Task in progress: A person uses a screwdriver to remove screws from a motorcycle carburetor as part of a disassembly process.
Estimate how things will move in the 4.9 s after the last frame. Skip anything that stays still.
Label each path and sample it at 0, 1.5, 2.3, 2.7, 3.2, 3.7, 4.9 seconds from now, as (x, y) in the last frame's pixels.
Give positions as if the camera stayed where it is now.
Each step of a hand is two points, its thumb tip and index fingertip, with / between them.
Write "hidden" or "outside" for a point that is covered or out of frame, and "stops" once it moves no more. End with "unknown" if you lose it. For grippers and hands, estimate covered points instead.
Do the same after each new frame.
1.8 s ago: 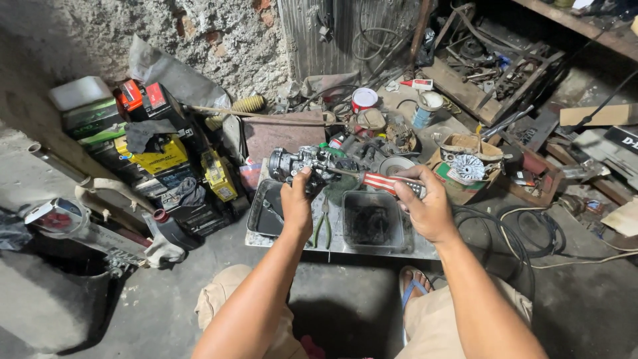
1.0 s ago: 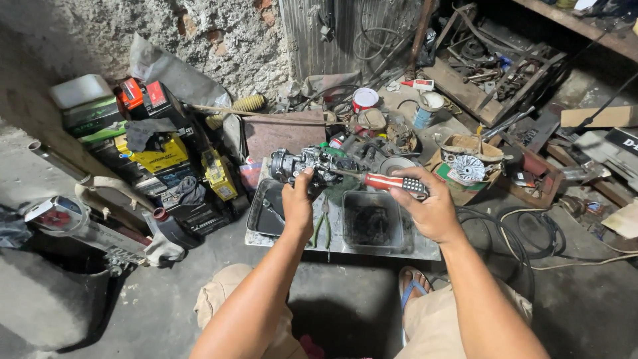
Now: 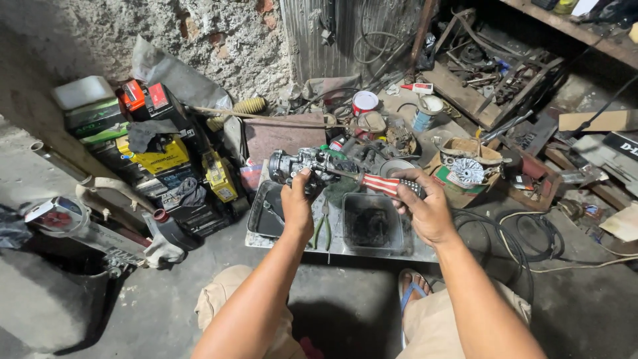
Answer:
right hand: (397, 185)/(394, 176) (411, 178)/(395, 181) (383, 195)/(384, 178) (401, 182)/(398, 186) (386, 195)/(391, 178) (398, 181)/(389, 180) (396, 185)/(395, 177)

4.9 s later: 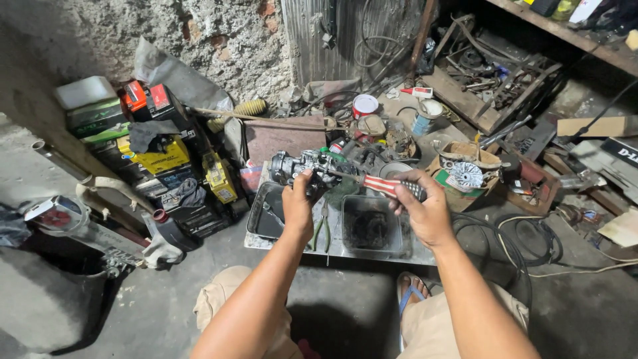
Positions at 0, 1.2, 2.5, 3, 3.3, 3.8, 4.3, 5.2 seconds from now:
right hand: (396, 185)/(396, 177) (384, 196)/(389, 177) (399, 180)/(393, 176) (401, 179)/(388, 177) (387, 193)/(392, 178) (383, 198)/(387, 179) (378, 201)/(378, 180) (385, 192)/(386, 172)

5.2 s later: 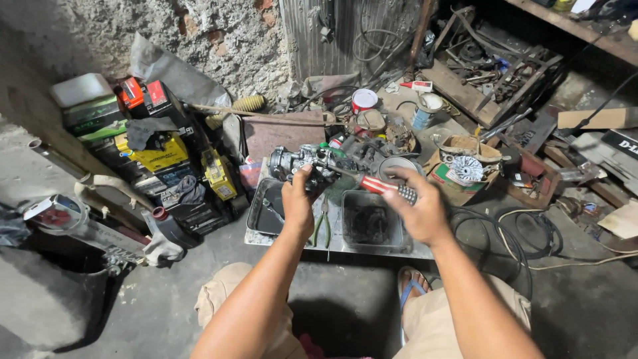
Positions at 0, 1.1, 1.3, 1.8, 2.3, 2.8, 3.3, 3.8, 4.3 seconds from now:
right hand: (385, 189)/(386, 169) (406, 178)/(388, 182) (397, 185)/(390, 178) (409, 178)/(391, 176) (393, 186)/(392, 174) (394, 187)/(393, 174) (404, 183)/(395, 179) (401, 181)/(387, 180) (392, 192)/(383, 186)

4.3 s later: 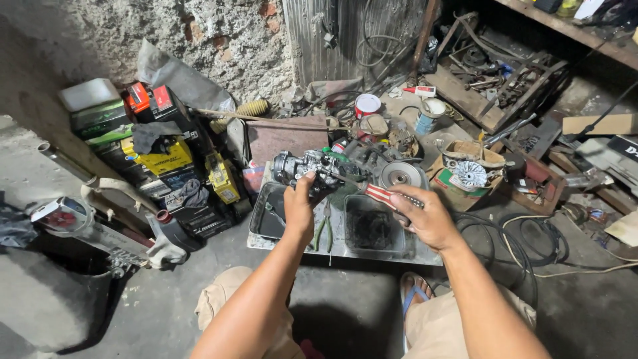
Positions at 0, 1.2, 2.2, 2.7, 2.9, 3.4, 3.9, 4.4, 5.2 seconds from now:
right hand: (394, 197)/(384, 190) (388, 193)/(388, 180) (393, 192)/(392, 180) (389, 195)/(389, 186) (381, 202)/(385, 181) (382, 203)/(380, 186) (403, 185)/(399, 180) (383, 201)/(386, 183) (394, 194)/(399, 178)

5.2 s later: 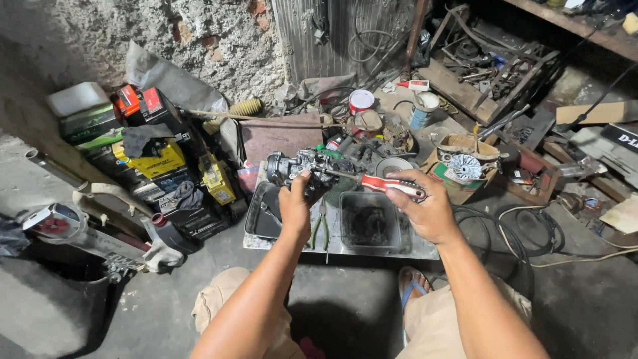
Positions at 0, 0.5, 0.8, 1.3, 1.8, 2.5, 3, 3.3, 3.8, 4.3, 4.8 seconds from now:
right hand: (385, 191)/(391, 175) (393, 183)/(384, 180) (385, 189)/(384, 171) (385, 190)/(385, 177) (392, 179)/(385, 173) (391, 188)/(396, 169) (397, 182)/(395, 169) (392, 186)/(393, 172) (389, 188)/(396, 170) (390, 188)/(400, 165) (396, 180)/(389, 171)

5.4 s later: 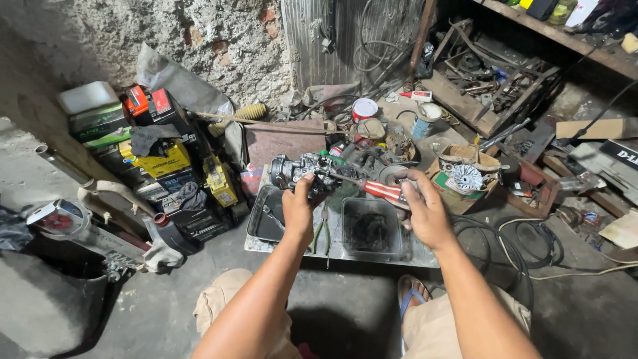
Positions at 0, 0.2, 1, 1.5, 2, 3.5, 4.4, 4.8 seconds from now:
right hand: (407, 184)/(398, 177) (399, 191)/(408, 170) (396, 190)/(398, 175) (394, 193)/(408, 164) (396, 195)/(409, 164) (410, 179)/(398, 175) (400, 190)/(409, 168) (405, 184)/(401, 173)

